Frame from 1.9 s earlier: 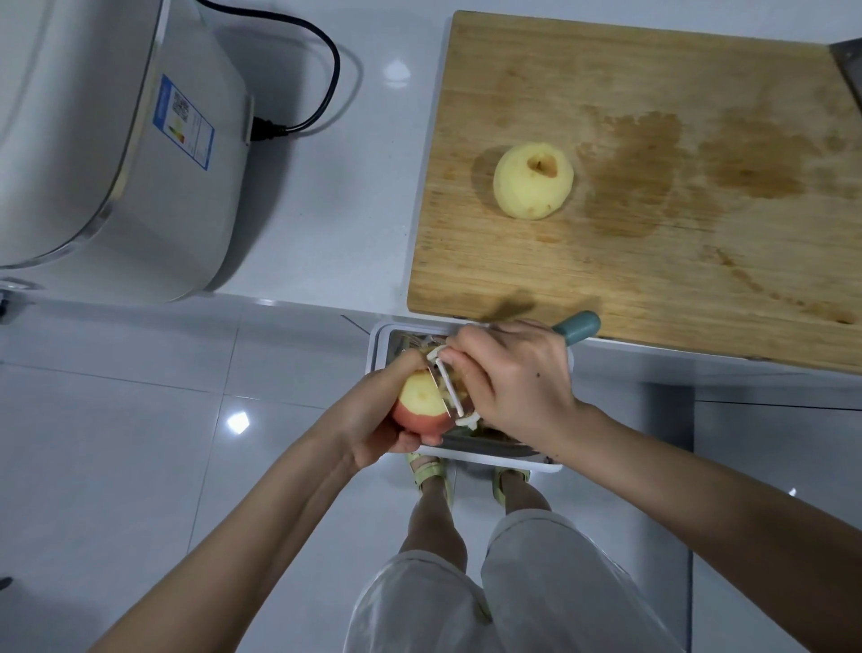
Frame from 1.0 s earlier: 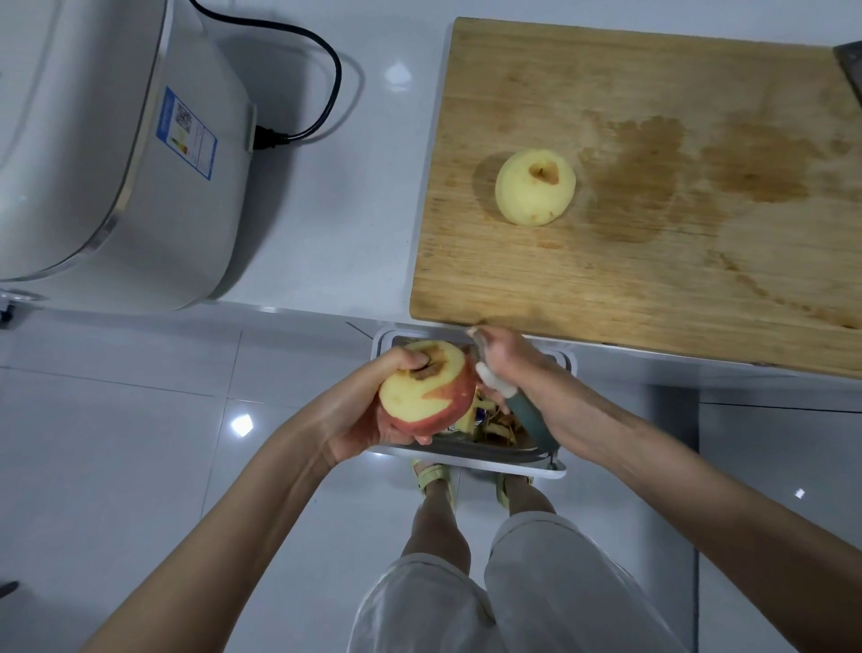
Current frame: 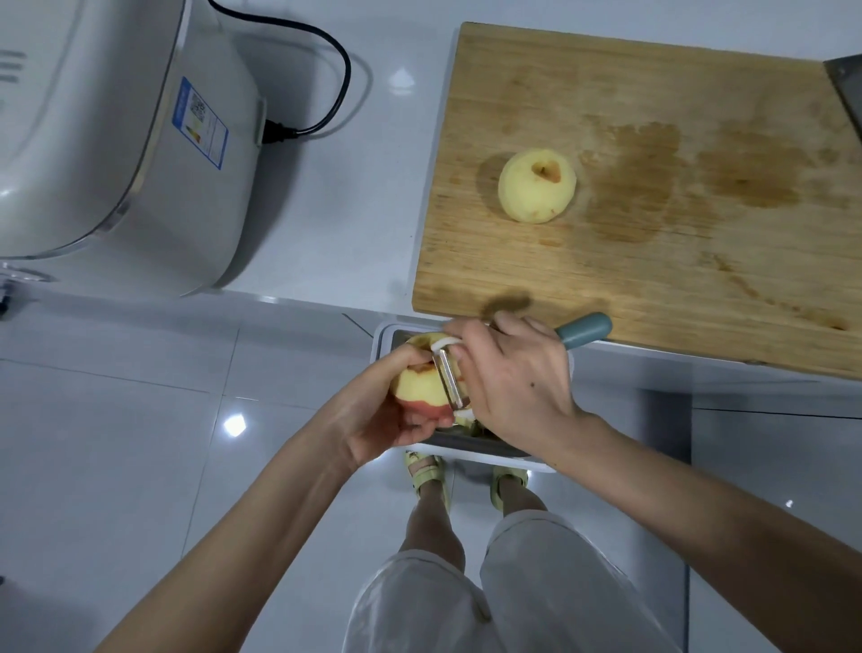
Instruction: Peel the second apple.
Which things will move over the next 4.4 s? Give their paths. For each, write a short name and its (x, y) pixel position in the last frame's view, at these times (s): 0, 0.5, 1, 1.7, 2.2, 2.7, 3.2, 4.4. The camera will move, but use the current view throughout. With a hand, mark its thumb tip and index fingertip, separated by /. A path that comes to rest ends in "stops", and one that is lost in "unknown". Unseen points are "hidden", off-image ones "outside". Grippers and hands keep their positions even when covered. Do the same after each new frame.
partly peeled red apple: (426, 381) (435, 389) (435, 391) (414, 380) (425, 397) (420, 409) (421, 386) (418, 384)
white peeler with teal handle: (505, 358) (507, 361) (516, 356) (533, 400) (501, 361) (518, 359) (517, 398) (528, 373)
left hand: (443, 364)/(450, 370) (436, 364)/(451, 380) (438, 382)/(466, 386) (424, 361)/(433, 362) (445, 367)/(455, 385) (433, 398)/(462, 405) (429, 381)/(439, 377) (428, 365)/(436, 373)
right hand: (462, 340)/(453, 330) (473, 330)/(469, 340) (483, 352)/(475, 344) (477, 330)/(479, 381) (467, 350)/(457, 349) (488, 347)/(479, 350) (486, 311)/(464, 382) (487, 325)/(484, 332)

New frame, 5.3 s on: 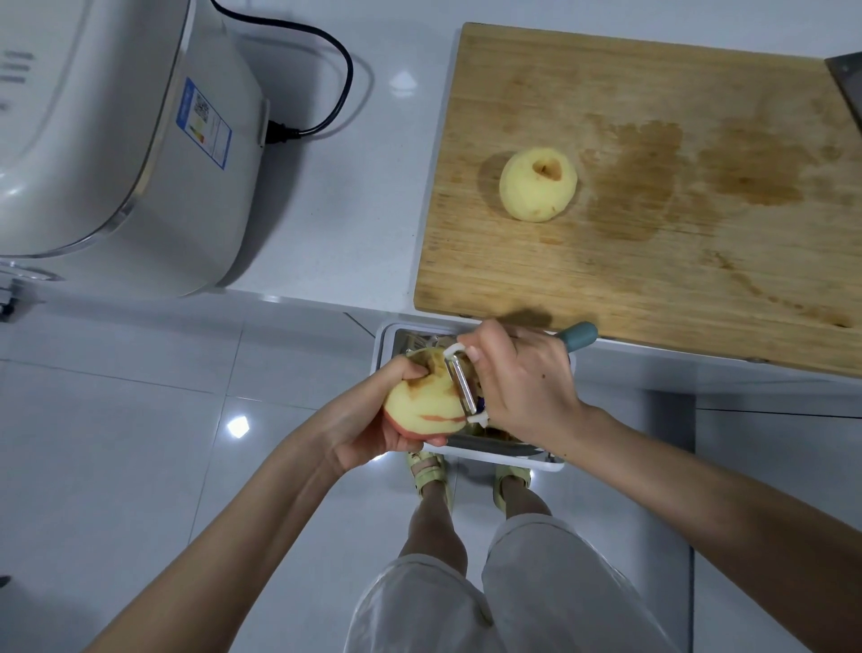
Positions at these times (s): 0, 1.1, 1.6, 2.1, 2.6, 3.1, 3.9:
partly peeled red apple: (427, 397) (427, 396) (416, 386) (415, 384) (435, 372) stops
white peeler with teal handle: (509, 365) (513, 351) (556, 365) (551, 374) (517, 386) stops
left hand: (435, 374)/(455, 387) (434, 383)/(443, 391) (425, 365)/(433, 377) (424, 362)/(429, 377) (437, 345)/(468, 367) (444, 344)/(478, 365) (436, 351)/(479, 370)
right hand: (477, 339)/(473, 347) (496, 344)/(475, 342) (466, 378)/(512, 348) (484, 356)/(508, 362) (491, 356)/(499, 388) (490, 365)/(495, 382) (510, 391)/(510, 384)

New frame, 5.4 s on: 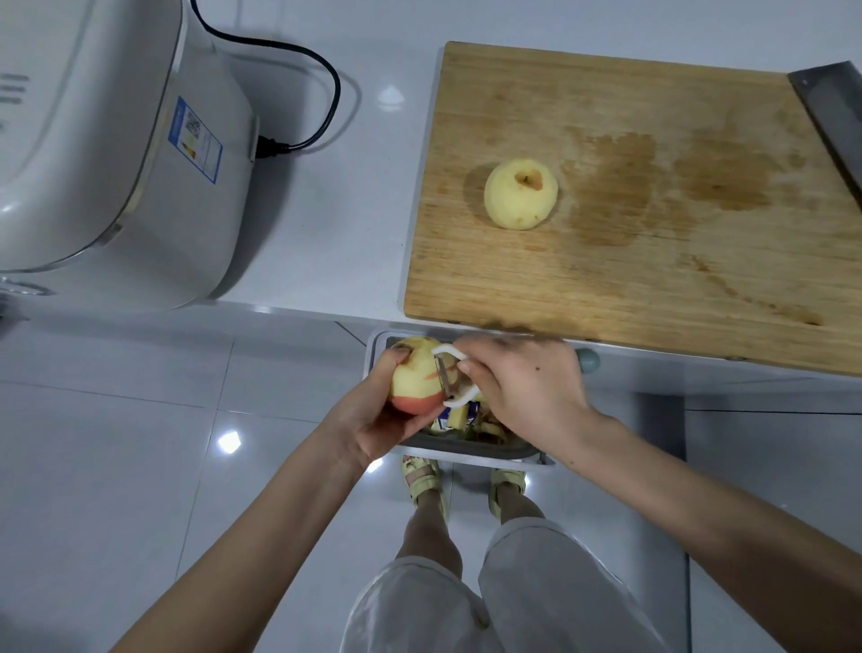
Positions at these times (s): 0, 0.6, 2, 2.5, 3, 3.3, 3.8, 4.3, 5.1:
partly peeled red apple: (422, 377) (417, 385) (415, 395) (407, 397) (417, 388) (408, 382) (407, 381) (412, 393) (417, 402)
left hand: (418, 349)/(432, 362) (414, 354)/(430, 368) (413, 365)/(441, 386) (409, 369)/(440, 398) (426, 368)/(443, 379) (401, 362)/(439, 386) (411, 364)/(438, 384) (418, 368)/(434, 374) (420, 375)/(444, 391)
right hand: (469, 358)/(462, 353) (469, 336)/(467, 346) (447, 341)/(441, 344) (467, 343)/(455, 348) (439, 376)/(444, 346) (457, 381)/(469, 362) (449, 384)/(463, 371) (449, 357)/(444, 345) (452, 345)/(438, 337)

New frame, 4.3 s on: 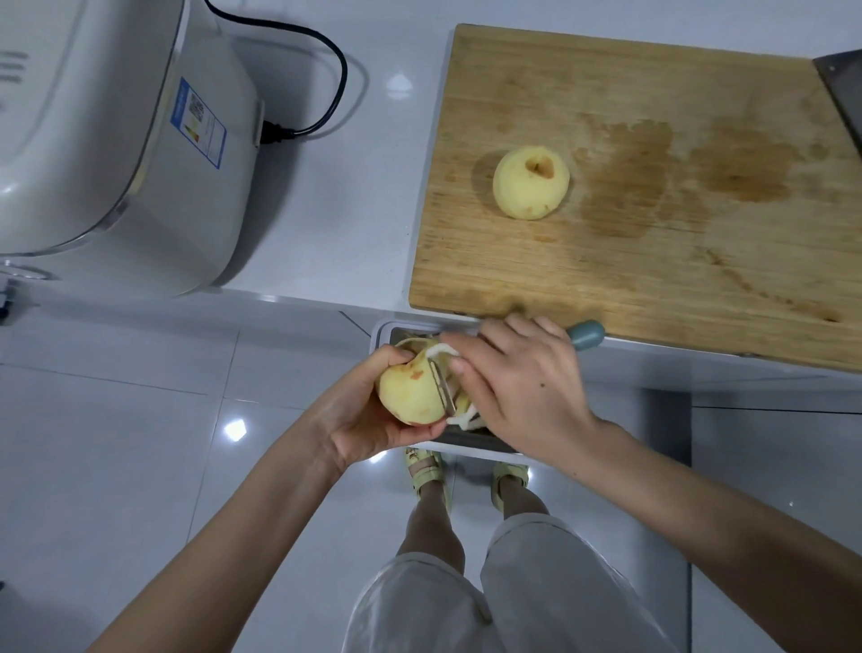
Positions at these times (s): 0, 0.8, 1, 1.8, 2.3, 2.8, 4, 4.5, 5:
partly peeled red apple: (416, 385) (421, 394) (420, 396) (410, 375) (408, 373) (418, 385) (409, 367) (411, 373) (407, 374)
white peeler with teal handle: (498, 368) (494, 363) (496, 365) (525, 386) (503, 378) (489, 355) (511, 385) (509, 341) (492, 347)
left hand: (423, 359)/(439, 366) (425, 367)/(449, 383) (425, 370)/(452, 387) (411, 360)/(452, 374) (418, 353)/(436, 365) (428, 355)/(447, 378) (406, 357)/(435, 370) (412, 367)/(438, 378) (410, 357)/(434, 369)
right hand: (455, 349)/(450, 337) (458, 336)/(444, 328) (464, 338)/(449, 330) (476, 362)/(508, 406) (477, 336)/(483, 365) (453, 323)/(461, 338) (478, 366)/(481, 329) (459, 313)/(460, 317) (445, 319)/(453, 333)

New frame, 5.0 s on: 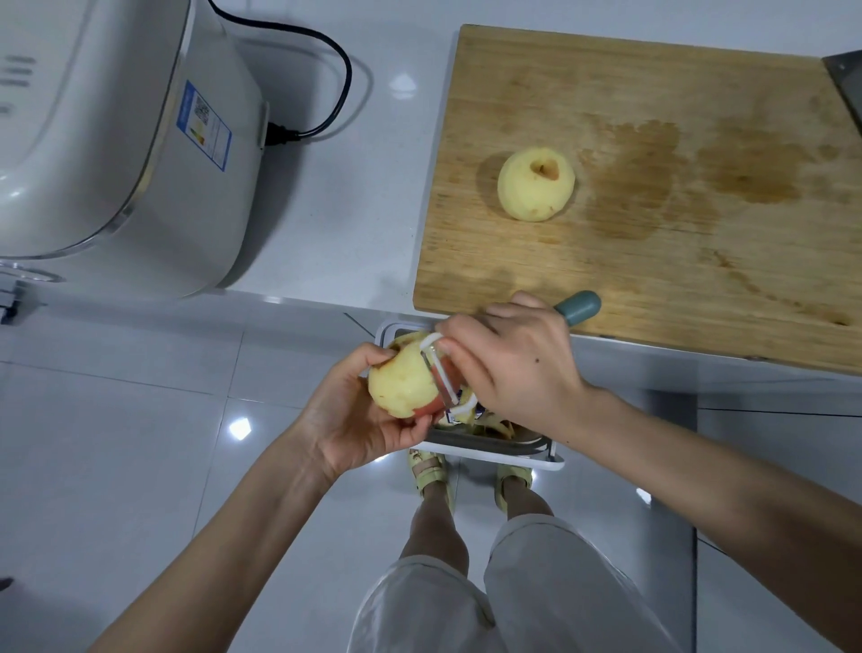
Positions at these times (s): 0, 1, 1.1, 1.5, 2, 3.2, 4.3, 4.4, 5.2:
partly peeled red apple: (411, 377) (420, 374) (423, 377) (419, 363) (431, 385) (427, 396) (426, 388) (430, 392) (428, 379)
white peeler with teal handle: (496, 350) (506, 355) (507, 359) (521, 375) (515, 412) (485, 352) (516, 371) (514, 371) (525, 354)
left hand: (414, 359)/(437, 372) (411, 358)/(446, 386) (411, 361)/(448, 392) (418, 354)/(461, 366) (414, 397)/(448, 364) (441, 426)/(456, 375) (436, 431)/(457, 352) (444, 414)/(461, 350) (437, 418)/(453, 346)
right hand: (448, 322)/(456, 335) (477, 321)/(473, 336) (481, 325)/(474, 339) (501, 341)/(494, 361) (486, 382)/(472, 387) (431, 345)/(428, 346) (487, 332)/(497, 367) (480, 331)/(494, 368) (488, 324)/(480, 349)

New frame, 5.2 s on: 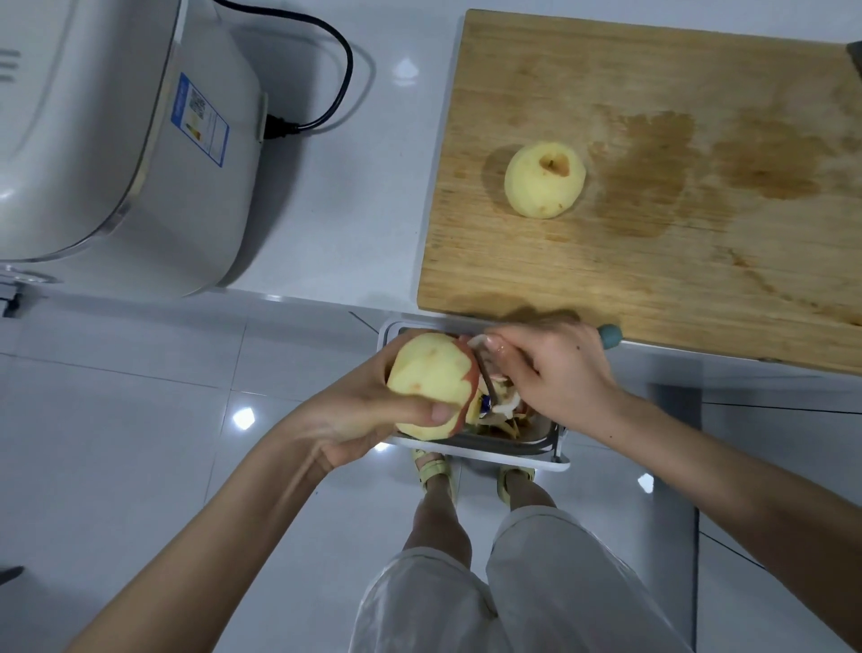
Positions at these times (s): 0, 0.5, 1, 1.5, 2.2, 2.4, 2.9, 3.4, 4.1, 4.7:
partly peeled red apple: (432, 386) (435, 400) (429, 392) (430, 397) (422, 396) (427, 372) (437, 388) (431, 399) (426, 401) (405, 390)
white peeler with teal handle: (532, 359) (533, 362) (510, 375) (494, 366) (521, 362) (508, 377) (496, 404) (488, 364) (490, 369) (525, 381)
left hand: (443, 428)/(458, 351) (446, 445)/(465, 362) (457, 410)/(454, 348) (452, 458)/(453, 377) (434, 453)/(447, 367) (461, 435)/(440, 329) (484, 431)/(450, 341) (457, 449)/(452, 367) (448, 448)/(447, 369) (429, 445)/(418, 354)
right hand: (495, 329)/(486, 354) (499, 334)/(486, 356) (474, 331)/(488, 379) (449, 340)/(440, 349) (481, 338)/(467, 352) (486, 350)/(487, 379) (467, 352)/(456, 362) (444, 342)/(440, 353) (450, 334)/(444, 344) (497, 369)/(483, 377)

